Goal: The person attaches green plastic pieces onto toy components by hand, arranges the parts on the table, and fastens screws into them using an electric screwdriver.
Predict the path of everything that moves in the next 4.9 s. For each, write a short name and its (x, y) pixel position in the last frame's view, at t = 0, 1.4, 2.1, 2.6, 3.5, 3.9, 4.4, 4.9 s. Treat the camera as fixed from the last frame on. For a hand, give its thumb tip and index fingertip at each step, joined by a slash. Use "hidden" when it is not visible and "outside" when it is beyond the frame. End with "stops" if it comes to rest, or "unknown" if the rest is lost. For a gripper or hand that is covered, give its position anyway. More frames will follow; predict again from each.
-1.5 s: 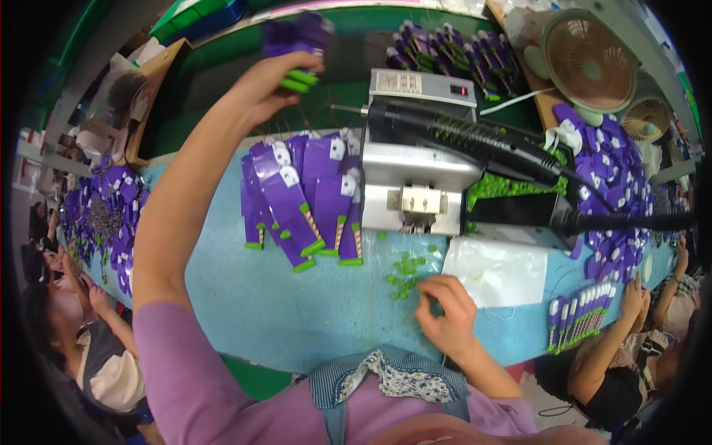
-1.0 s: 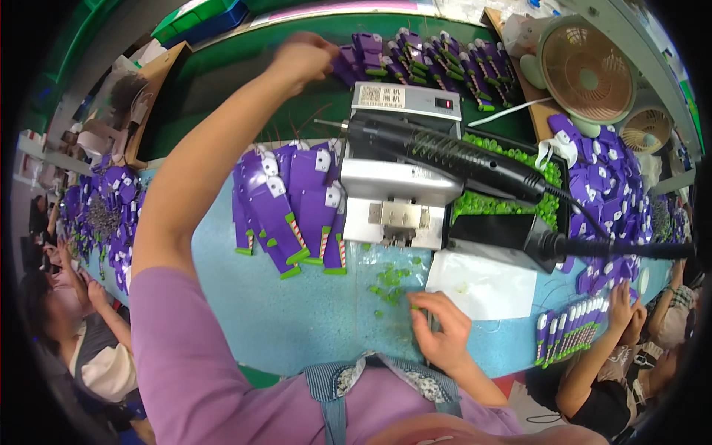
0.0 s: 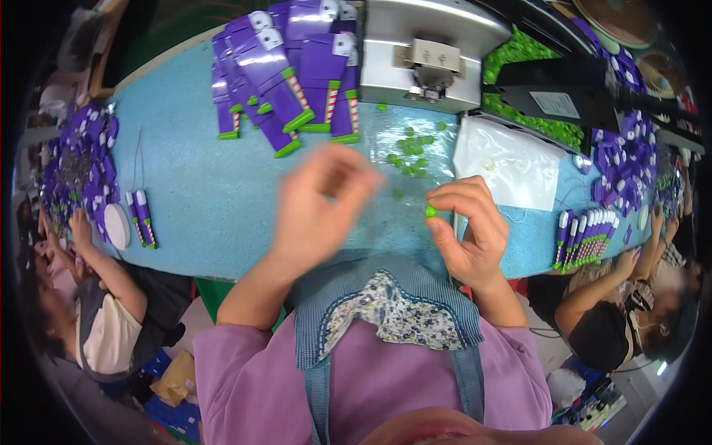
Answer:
bunch of purple toy wings: (274, 127) (385, 191) (234, 117) (284, 103) (386, 170) (380, 163) (363, 182) (356, 190)
small green plastic cap: (431, 211) (450, 215) hidden hidden hidden hidden hidden hidden
small green plastic cap: hidden hidden hidden hidden (439, 217) (509, 161) (468, 210) (426, 229)
left hand: (373, 175)/(363, 171) (414, 223)/(411, 197) (307, 133)/(279, 129) (323, 132)/(308, 117) (420, 213)/(417, 188) (397, 195)/(403, 175) (421, 213)/(418, 194) (402, 227)/(401, 207)
right hand: (425, 219)/(434, 204) (450, 221)/(454, 210) (428, 174)/(419, 166) (445, 181)/(448, 171) (437, 227)/(447, 209) (511, 169)/(517, 164) (461, 220)/(467, 204) (428, 236)/(435, 225)

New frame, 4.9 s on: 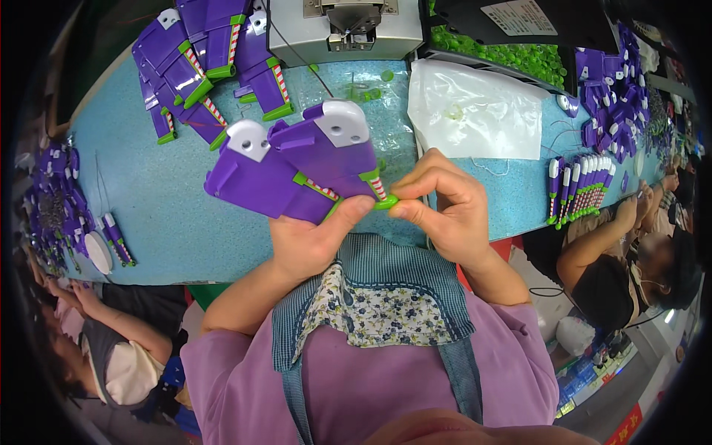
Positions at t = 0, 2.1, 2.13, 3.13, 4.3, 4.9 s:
bunch of purple toy wings: (303, 167) (313, 134) (308, 134) (209, 142) (298, 137) (294, 144)
small green plastic cap: hidden (489, 107) (489, 111) (300, 161) hidden hidden
small green plastic cap: hidden hidden hidden hidden (393, 186) (487, 108)
left hand: (362, 202)/(357, 178) (344, 175)/(344, 139) (349, 177)/(348, 142) (274, 171)/(276, 129) (377, 184)/(366, 152) (321, 170)/(333, 144)
right hand: (396, 207)/(402, 194) (491, 115)/(496, 105) (489, 120)/(495, 110) (401, 104)/(401, 92) (390, 196)/(407, 169) (493, 114)/(496, 106)

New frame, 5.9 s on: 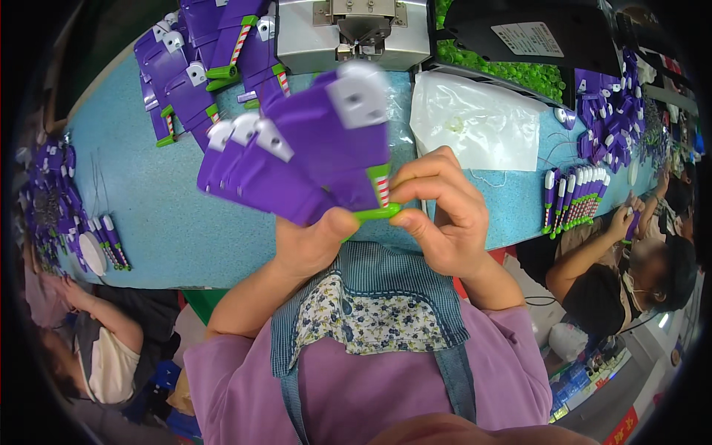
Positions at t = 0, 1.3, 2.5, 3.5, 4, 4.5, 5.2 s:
bunch of purple toy wings: (298, 156) (161, 85) (299, 150) (291, 204) (277, 188) (111, 66) outside
small green plastic cap: hidden (407, 150) (485, 130) (393, 215) (375, 234) (181, 115) hidden
left hand: (341, 208)/(344, 171) (250, 87)/(237, 71) (338, 202)/(342, 157) (375, 208)/(370, 185) (351, 230)/(332, 181) (136, 96)/(161, 70) outside
right hand: (387, 218)/(396, 197) (411, 161)/(413, 144) (486, 140)/(495, 130) (384, 229)/(393, 212) (369, 243)/(374, 221) (378, 158)/(373, 149) (380, 160)/(374, 145)

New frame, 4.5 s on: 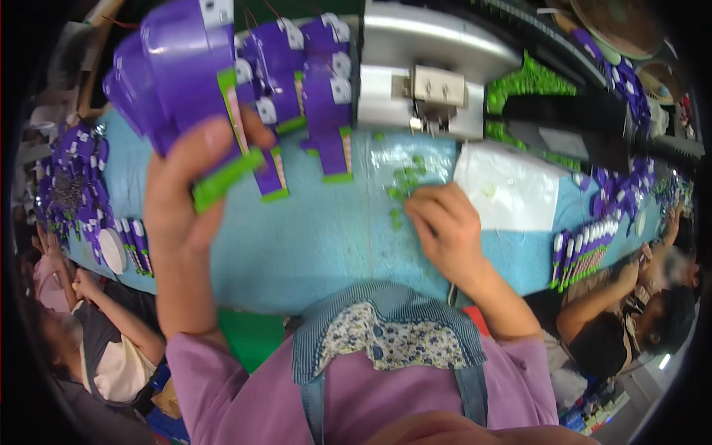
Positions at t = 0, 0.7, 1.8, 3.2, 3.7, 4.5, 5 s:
bunch of purple toy wings: (184, 89) outside hidden hidden hidden hidden hidden
bunch of purple toy wings: (263, 156) (263, 156) (399, 195) (381, 212) (318, 137) (369, 199) (363, 198)
small green plastic cap: hidden hidden hidden hidden hidden (427, 246) (513, 186)
left hand: (212, 130)/(235, 106) outside (421, 254)/(409, 230) (413, 259)/(409, 232) (345, 169)/(308, 166) (412, 243)/(408, 219) (397, 244)/(393, 207)
right hand: (417, 213)/(414, 206) (419, 215)/(417, 203) (433, 260)/(447, 245) (433, 263)/(441, 255) (427, 178)/(424, 171) (425, 253)/(435, 237) (514, 195)/(521, 186)

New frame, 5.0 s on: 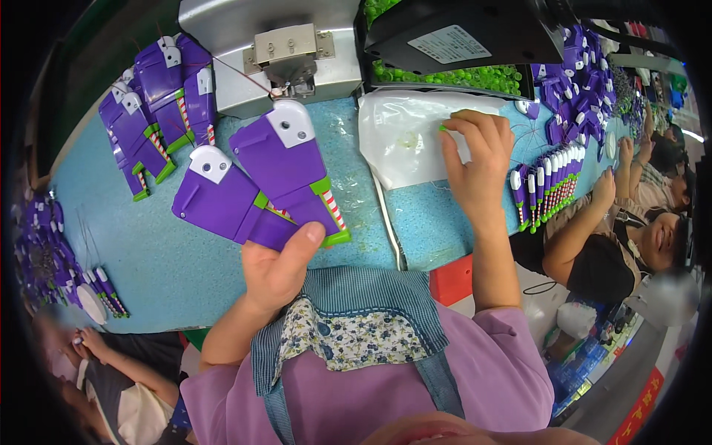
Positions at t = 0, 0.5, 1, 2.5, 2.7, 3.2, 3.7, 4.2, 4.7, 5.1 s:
bunch of purple toy wings: (265, 184) (264, 204) (205, 211) (267, 178) (261, 178) (262, 186) (258, 216) (138, 217) (126, 144) (236, 186)
small green plastic cap: (443, 129) (377, 219) (294, 213) hidden hidden hidden hidden hidden hidden hidden
small green plastic cap: hidden hidden hidden (340, 221) (410, 153) (424, 160) (366, 220) (208, 231) hidden hidden
small green plastic cap: hidden hidden hidden hidden hidden hidden hidden hidden (338, 161) (335, 222)
left hand: (308, 224)/(296, 184) (338, 230)/(327, 206) (260, 230)/(258, 202) (321, 218)/(317, 191) (303, 211)/(292, 171) (332, 217)/(319, 190) (330, 230)/(323, 208) (182, 237)/(181, 202) (161, 156)/(140, 163) (311, 219)/(288, 182)
right hand: (447, 139)/(451, 127) (377, 228)/(377, 211) (327, 198)/(327, 186) (339, 229)/(339, 205) (412, 163)/(419, 147) (424, 168)/(427, 153) (367, 228)/(371, 213) (329, 163)/(324, 153) (341, 170)/(331, 152) (335, 228)/(331, 203)

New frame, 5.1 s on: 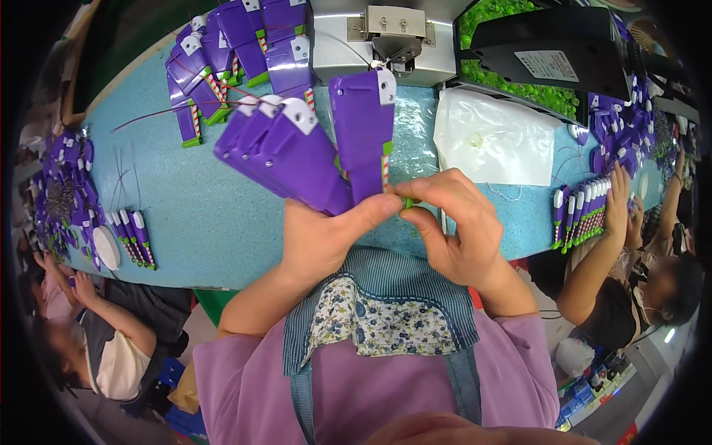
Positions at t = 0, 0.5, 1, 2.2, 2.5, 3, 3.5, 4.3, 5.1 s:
bunch of purple toy wings: (311, 150) (315, 150) (325, 159) (248, 152) outside hidden hidden hidden hidden
purple toy wing: (200, 80) (200, 80) (200, 80) (200, 80) (200, 80) (200, 80) (192, 72) (385, 147) (367, 164)
small green plastic cap: (408, 202) (481, 150) (497, 156) (325, 200) hidden hidden hidden hidden hidden
small green plastic cap: hidden hidden hidden hidden hidden hidden hidden (424, 197) (447, 204)
left hand: (382, 197)/(365, 157) (358, 188)/(354, 158) (385, 198)/(374, 166) (308, 193)/(306, 164) outside outside (208, 84)/(180, 84) (407, 194)/(399, 167) (412, 214)/(400, 174)
right hand: (404, 209)/(413, 183) (478, 164)/(487, 152) (496, 166)/(501, 155) (373, 186)/(376, 168) (392, 141)/(387, 131) (410, 150)/(406, 137) (429, 173)/(415, 158) (424, 207)/(433, 186) (447, 213)/(451, 194)

